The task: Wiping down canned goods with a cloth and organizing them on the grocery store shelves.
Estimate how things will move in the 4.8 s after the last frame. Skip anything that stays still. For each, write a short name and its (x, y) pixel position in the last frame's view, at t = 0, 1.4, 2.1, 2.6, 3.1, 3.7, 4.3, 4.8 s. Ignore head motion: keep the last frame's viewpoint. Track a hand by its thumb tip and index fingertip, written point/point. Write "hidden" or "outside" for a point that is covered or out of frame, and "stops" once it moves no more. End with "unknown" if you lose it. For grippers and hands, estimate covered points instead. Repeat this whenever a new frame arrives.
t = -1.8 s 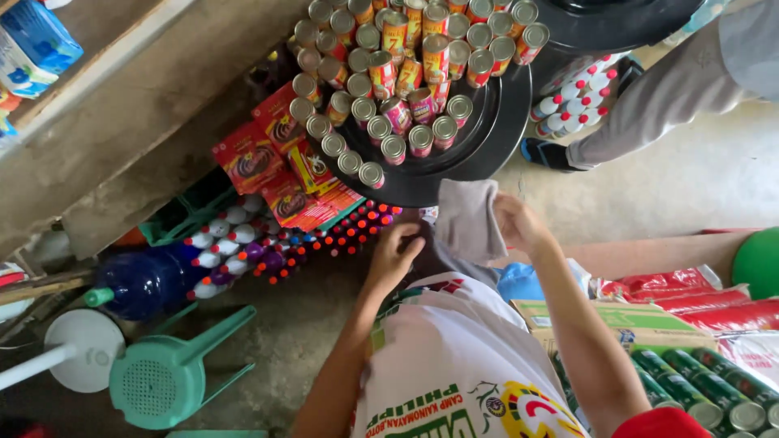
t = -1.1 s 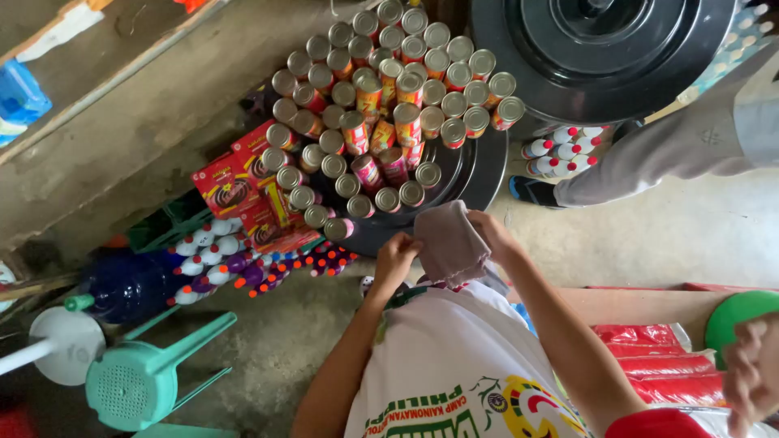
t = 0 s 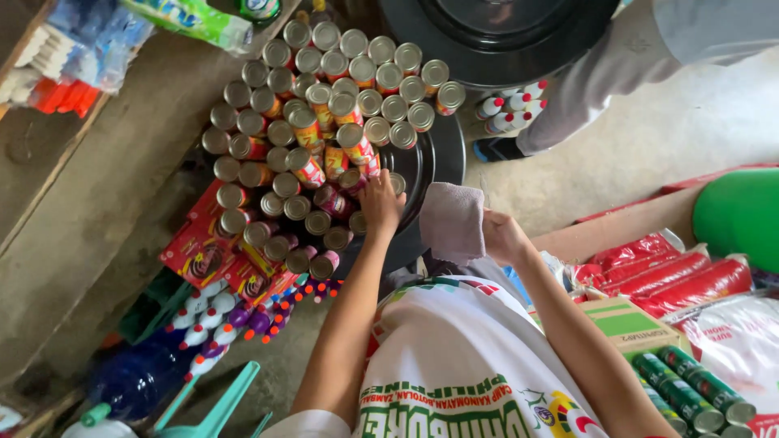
pale pink cloth: (453, 220) (427, 204) (412, 216) (406, 211) (407, 221) (436, 223) (425, 192) (433, 184)
pink-labeled tin can: (392, 186) hidden (407, 256) (400, 254) (397, 260) (411, 243) (405, 227) (406, 225)
left hand: (403, 193)/(385, 169) (404, 197)/(419, 177) (383, 213)/(409, 189) (374, 212)/(404, 188) (364, 215)/(403, 191) (384, 210)/(414, 191) (366, 190)/(414, 170) (372, 197)/(403, 182)
right hand: (480, 214)/(459, 216) (424, 223)/(419, 172) (417, 247)/(405, 193) (410, 254)/(395, 207) (406, 258)/(401, 214) (413, 250)/(430, 198) (411, 230)/(417, 185) (420, 204)/(425, 162)

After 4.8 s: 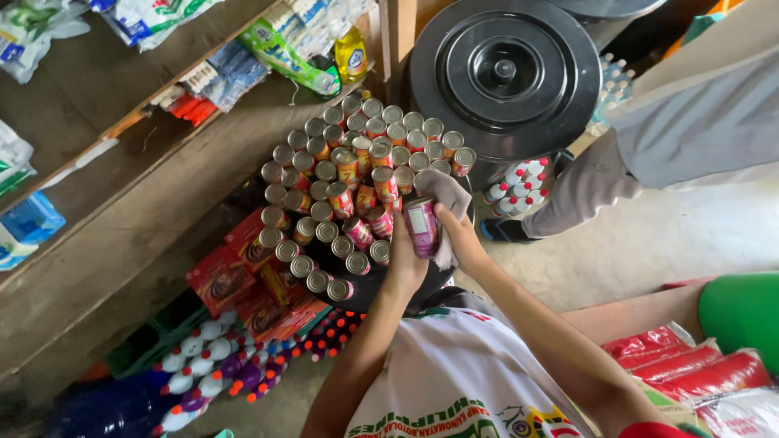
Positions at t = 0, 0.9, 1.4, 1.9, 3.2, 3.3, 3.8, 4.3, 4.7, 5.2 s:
pale pink cloth: (447, 204) (466, 221) (458, 243) (460, 220) (451, 213) (451, 219) (447, 218) (453, 222) (451, 206) (457, 216)
pink-labeled tin can: (422, 227) (450, 218) (457, 226) (435, 214) (433, 236) (428, 230) (424, 226) (430, 229) (433, 235) (446, 240)
left hand: (395, 212)/(422, 203) (454, 250)/(458, 217) (454, 249)/(471, 215) (442, 225)/(434, 195) (424, 216)/(433, 209) (401, 214)/(438, 203) (413, 214)/(437, 202) (407, 223)/(439, 210) (421, 233)/(425, 219) (469, 255)/(437, 228)
right hand: (435, 214)/(441, 191) (451, 237)/(457, 205) (450, 251)/(454, 223) (452, 233)/(463, 201) (443, 232)/(440, 186) (447, 238)/(443, 195) (444, 238)/(445, 189) (455, 240)/(448, 204) (449, 226)/(440, 200) (460, 220)/(444, 209)

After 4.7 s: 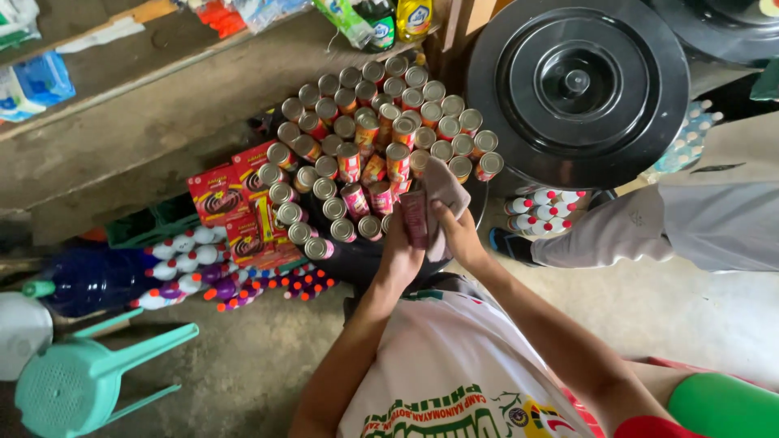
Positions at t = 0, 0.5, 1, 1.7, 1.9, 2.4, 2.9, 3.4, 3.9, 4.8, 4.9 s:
pale pink cloth: (444, 197) (447, 209) (430, 221) (407, 199) (409, 202) (366, 228) (345, 231) (345, 231) (345, 231) hidden hidden
pink-labeled tin can: (415, 219) (425, 228) (444, 260) (386, 256) (349, 271) (212, 325) (186, 315) (176, 266) (76, 260) hidden hidden
left hand: (404, 213)/(414, 199) (442, 252)/(421, 214) (443, 273)/(433, 243) (389, 266)/(368, 235) (346, 279)/(332, 251) (180, 323)/(215, 299) (148, 309)/(183, 288) (132, 270)/(166, 254) (42, 252)/(65, 231) outside outside
right hand: (433, 217)/(436, 187) (446, 215)/(437, 197) (434, 220)/(420, 229) (406, 199)/(412, 188) (420, 194)/(420, 185) (346, 214)/(342, 215) (240, 277)/(225, 280) (198, 267)/(195, 249) (86, 270)/(88, 252) unknown

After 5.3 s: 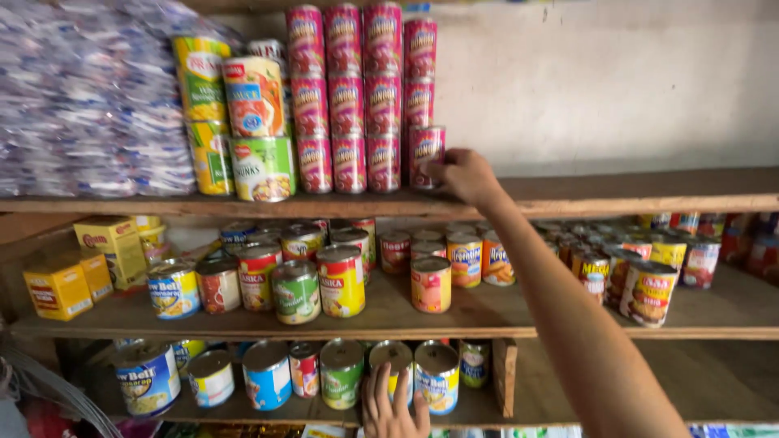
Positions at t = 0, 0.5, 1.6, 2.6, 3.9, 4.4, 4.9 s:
left hand: (416, 391)/(402, 369) (395, 376)/(385, 362) (401, 368)/(392, 357) unknown
right hand: (427, 167)/(429, 168) (414, 176)/(432, 176) (415, 186)/(437, 165) (412, 186)/(432, 166) outside outside outside

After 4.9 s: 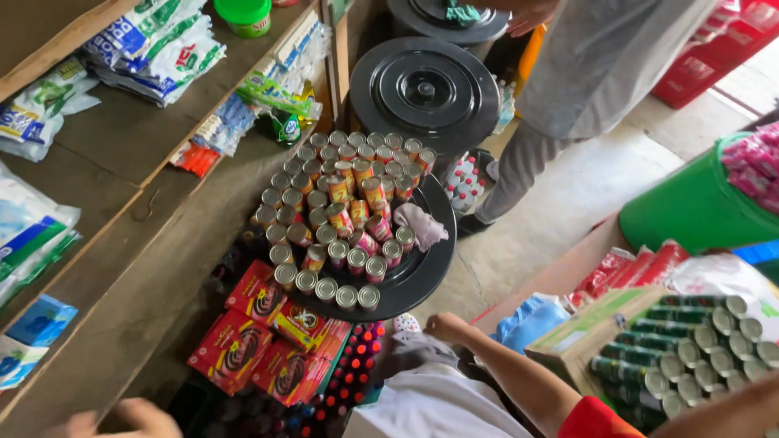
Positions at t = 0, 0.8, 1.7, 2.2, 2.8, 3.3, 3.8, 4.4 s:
pale pink cloth: (421, 225) (412, 157) (455, 153) (422, 184) (416, 174) (413, 134) (414, 140) (419, 159)
pink-labeled tin can: (404, 240) (404, 240) (410, 228) (400, 246) (411, 260) (417, 258) (402, 256) (403, 249)
left hand: (146, 403)/(114, 406) (377, 252)/(369, 243) (417, 210)/(404, 190) (393, 207)/(384, 208) (390, 226)/(402, 223) (394, 213)/(398, 203) (391, 225)/(401, 218) (382, 226)/(388, 219)
right hand: (423, 332)/(429, 331) (417, 200)/(420, 193) (476, 179)/(467, 180) (417, 217)/(408, 215) (411, 200)/(396, 202) (416, 208)/(403, 171) (417, 229)/(402, 185) (424, 228)/(407, 197)

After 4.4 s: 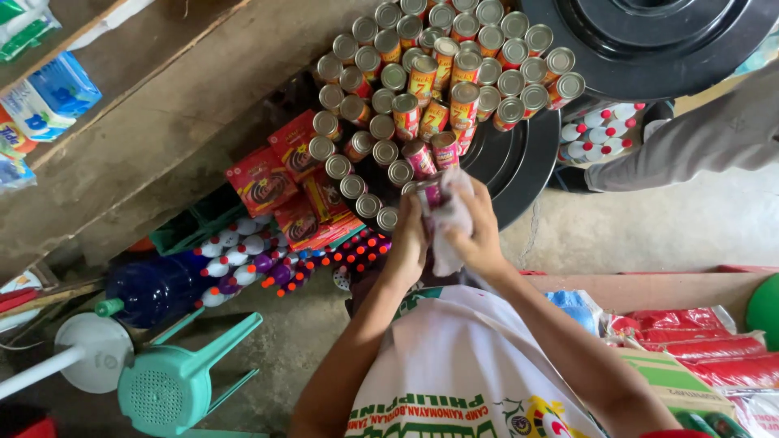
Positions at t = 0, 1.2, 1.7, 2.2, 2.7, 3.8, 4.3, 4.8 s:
pale pink cloth: (452, 219) (443, 210) (440, 216) (431, 224) (428, 230) (456, 224) (449, 208) (446, 231)
pink-labeled tin can: (430, 204) (430, 201) (423, 192) (420, 189) (410, 193) (431, 213) (436, 216) (413, 196)
left hand: (409, 195)/(425, 184) (416, 199)/(428, 187) (427, 213)/(422, 192) (402, 200)/(409, 187) (402, 202)/(403, 185) (434, 236)/(417, 193) (449, 243)/(436, 199) (428, 214)/(395, 176)
right hand: (444, 227)/(453, 185) (439, 226)/(444, 184) (431, 255)/(426, 223) (421, 265)/(422, 225) (417, 257)/(433, 200) (440, 215)/(449, 174) (444, 189)/(434, 167) (447, 200)/(438, 183)

